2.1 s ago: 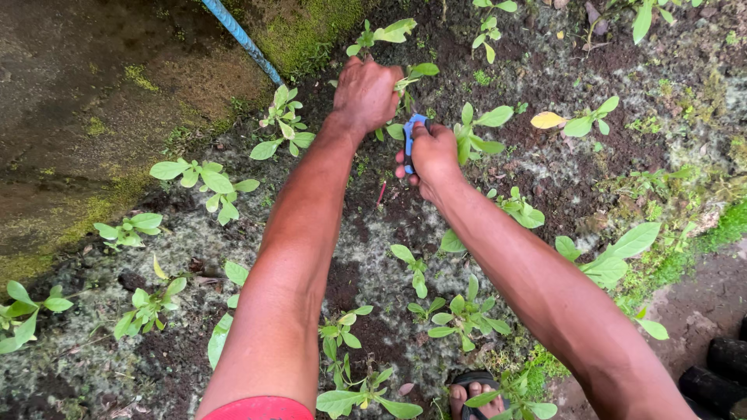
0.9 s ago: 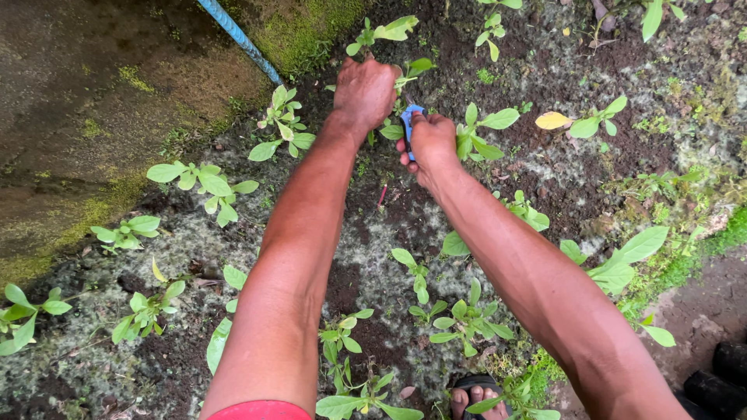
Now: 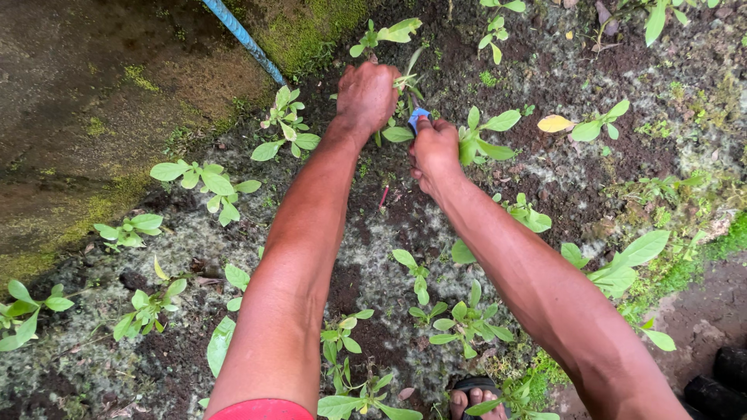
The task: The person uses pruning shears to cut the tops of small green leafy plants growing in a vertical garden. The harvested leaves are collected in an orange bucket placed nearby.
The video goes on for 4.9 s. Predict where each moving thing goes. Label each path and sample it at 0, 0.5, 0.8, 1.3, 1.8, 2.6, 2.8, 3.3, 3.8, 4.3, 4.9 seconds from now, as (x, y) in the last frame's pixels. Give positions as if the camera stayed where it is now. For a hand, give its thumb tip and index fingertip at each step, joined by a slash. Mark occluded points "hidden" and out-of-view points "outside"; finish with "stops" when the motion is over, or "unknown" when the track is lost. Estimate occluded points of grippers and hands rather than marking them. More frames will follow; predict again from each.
blue pruning shears: (418, 119) (477, 32) (465, 18) (425, 36) (445, 99) (429, 105) (429, 102) (434, 98) (467, 57) (458, 57) (422, 41)
bunch of small green leaves: hidden (376, 54) (377, 60) (364, 43) (371, 80) (361, 73) (360, 69) (366, 66) (350, 84) (357, 114) (346, 85)
left hand: (391, 93)/(398, 87) (399, 54)/(399, 49) (414, 63)/(413, 59) (390, 29)/(398, 26) (405, 91)/(385, 95) (389, 85)/(356, 71) (387, 85)/(367, 79) (392, 81)/(381, 79) (388, 85)/(390, 76) (399, 124)/(398, 102) (370, 28)/(390, 52)
right hand: (423, 115)/(417, 124) (440, 69)/(453, 63) (431, 45)/(438, 37) (407, 59)/(410, 45) (438, 99)/(432, 112) (426, 107)/(438, 122) (426, 104)/(440, 115) (434, 103)/(443, 117) (449, 73)/(448, 73) (421, 98)/(435, 77) (375, 48)/(375, 42)

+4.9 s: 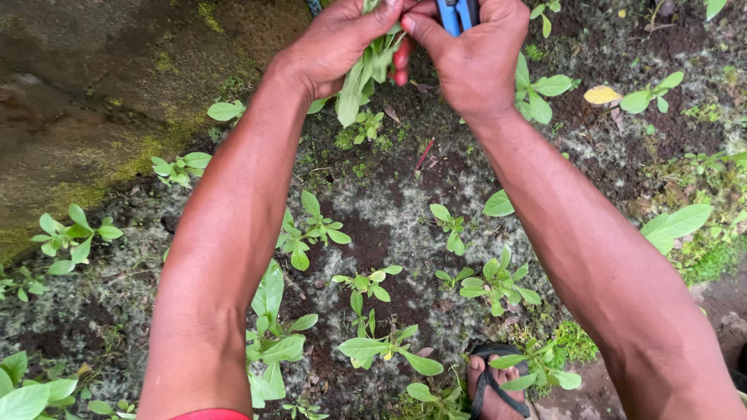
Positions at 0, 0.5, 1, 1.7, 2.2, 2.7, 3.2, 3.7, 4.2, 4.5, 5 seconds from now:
blue pruning shears: (455, 12) (471, 86) (442, 103) (441, 103) (463, 98) (506, 85) (478, 114) (444, 167) (415, 275) (424, 279) (428, 286)
bunch of small green leaves: (371, 58) (391, 99) (380, 51) (378, 72) (378, 80) (406, 132) (397, 172) (378, 241) (397, 320) (416, 345) (366, 378)
left hand: outside/(418, 26) (432, 56)/(403, 52) (404, 60)/(397, 64) (404, 78)/(395, 82) (411, 77)/(409, 74) (449, 131)/(450, 125) (433, 171)/(431, 165) (409, 229)/(409, 223) (406, 297)/(423, 290) (420, 315)/(448, 307) (389, 353)/(398, 368)
right hand: (406, 17)/(408, 11) (466, 89)/(455, 99) (442, 105)/(439, 122) (440, 107)/(451, 123) (451, 112)/(447, 116) (474, 118)/(481, 102) (450, 154)/(459, 133) (427, 211)/(431, 188) (423, 318)/(417, 294) (426, 319)/(430, 303) (426, 324)/(433, 313)

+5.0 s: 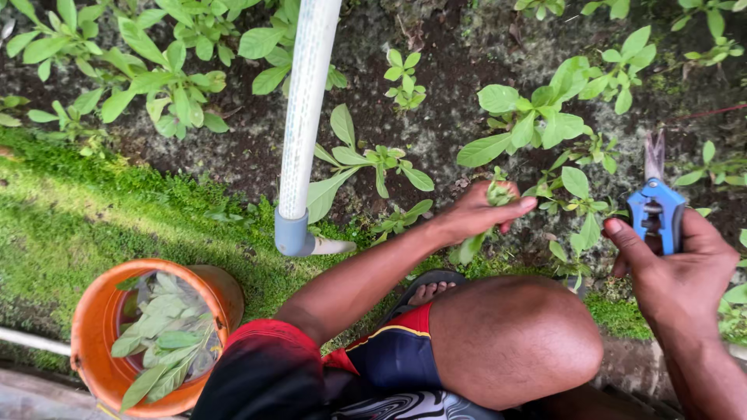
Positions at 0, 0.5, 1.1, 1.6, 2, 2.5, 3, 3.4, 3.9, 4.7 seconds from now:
blue pruning shears: (656, 201) (550, 173) (412, 207) (446, 236) (400, 243) (410, 228) (409, 228) (354, 241) (316, 201) (316, 202)
bunch of small green leaves: (493, 204) (412, 263) (131, 321) (137, 303) (141, 312) (150, 316) stops
large-leaved green sprig: (354, 163) (354, 163) (354, 163) (354, 163) (354, 163) (354, 163) (370, 162) (360, 168) (222, 150) (218, 209)
left hand: (531, 205)/(517, 218) (437, 266)/(430, 268) (166, 316)/(137, 330) (161, 298)/(107, 304) (181, 296)/(138, 296) (151, 310)/(119, 297) (353, 179)/(355, 162) (344, 167)/(358, 169) (224, 166)/(218, 155) (214, 195)/(200, 196)
right hand: (612, 223)/(626, 220) (544, 187)/(535, 193) (425, 211)/(432, 200) (451, 247)/(452, 231) (409, 243)/(407, 239) (422, 230)/(412, 229) (419, 243)/(439, 253) (360, 249)/(376, 247) (346, 220)/(353, 207) (322, 214)/(323, 204)

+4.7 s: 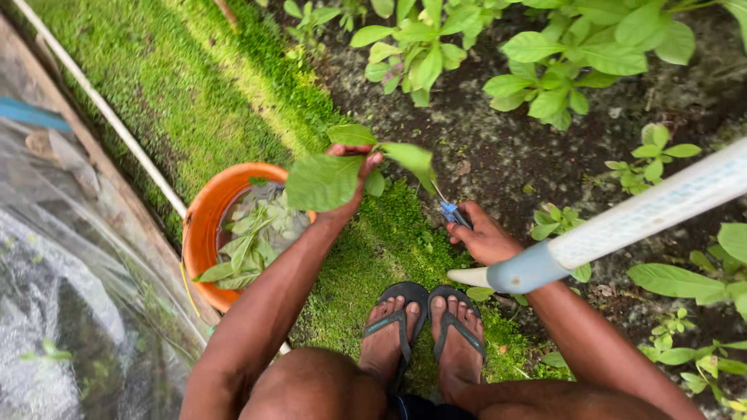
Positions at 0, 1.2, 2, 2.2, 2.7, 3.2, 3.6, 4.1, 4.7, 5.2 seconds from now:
blue pruning shears: (451, 211) (403, 182) (440, 171) (419, 182) (440, 195) (433, 202) (428, 191) (464, 177) (687, 186) outside
large-leaved green sprig: (362, 163) (368, 163) (374, 184) (389, 187) (378, 175) (369, 172) (323, 143) (379, 133) (686, 153) outside
left hand: (380, 156)/(366, 150) (364, 179)/(357, 171) (375, 202)/(383, 202) (385, 208)/(395, 215) (375, 174)/(378, 167) (373, 171)/(375, 162) (347, 152)/(342, 143) (388, 150)/(382, 144) (669, 183)/(667, 155) (580, 188)/(573, 174)
right hand: (450, 228)/(454, 216) (406, 190)/(409, 195) (438, 184)/(441, 173) (419, 196)/(416, 175) (439, 206)/(446, 207) (432, 216)/(444, 209) (429, 204)/(445, 194) (455, 189)/(452, 175) (652, 180)/(655, 179) outside

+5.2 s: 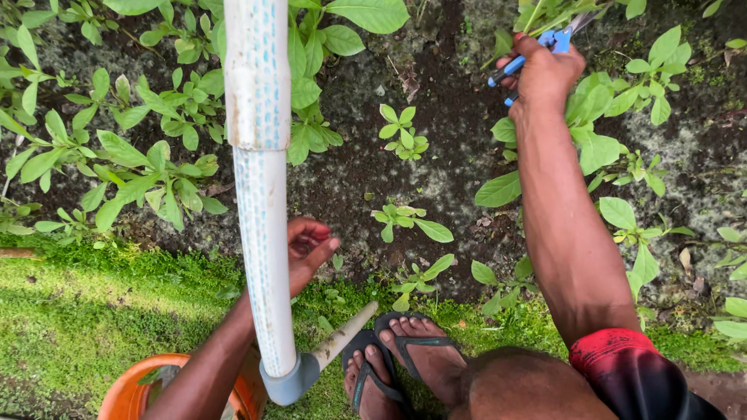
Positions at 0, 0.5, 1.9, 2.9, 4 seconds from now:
blue pruning shears: (553, 42) (484, 22) (473, 41) (324, 233) (387, 194)
large-leaved green sprig: (531, 23) (460, 12) hidden (440, 27) (440, 27)
left hand: (337, 243)/(328, 233) (296, 269)/(298, 262) (294, 245)/(288, 235) (306, 246)/(299, 234) (378, 177)/(379, 157)
right hand: (519, 36)/(523, 38) (459, 18)/(464, 20) (446, 49)/(462, 30) (326, 262)/(324, 222) (376, 207)/(377, 186)

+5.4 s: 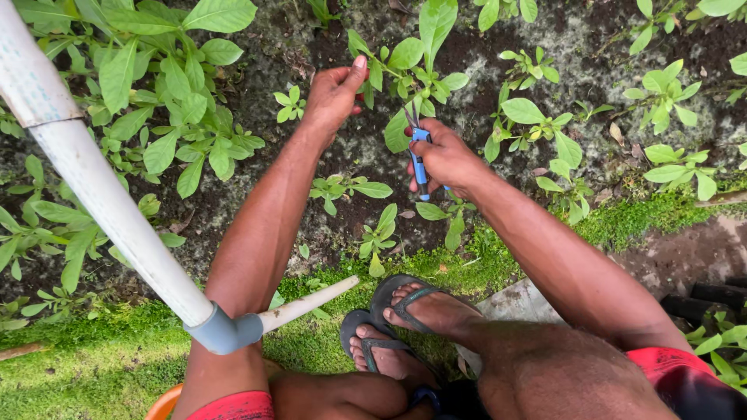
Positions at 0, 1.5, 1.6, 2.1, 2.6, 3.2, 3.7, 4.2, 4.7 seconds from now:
blue pruning shears: (419, 138) (457, 83) (446, 64) (294, 140) (246, 201) (273, 178) (295, 142) (351, 7) (341, 26)
small green leafy sprig: (389, 64) (339, 86) (331, 103) (273, 199) (205, 238) (241, 211) (256, 171) (319, 26) (324, 45)
left hand: (363, 61)/(370, 78) (341, 96)/(353, 102) (329, 120)/(336, 126) (266, 211)/(251, 210) (218, 245)/(191, 254) (239, 216)/(222, 194) (269, 184)/(230, 157) (281, 187)/(252, 155) (272, 184)/(256, 165)
right hand: (414, 144)/(408, 135) (431, 88)/(433, 81) (416, 74)/(416, 63) (286, 178)/(275, 162) (243, 229)/(239, 221) (265, 205)/(271, 200) (290, 165)/(299, 165) (340, 24)/(349, 28) (346, 45)/(353, 39)

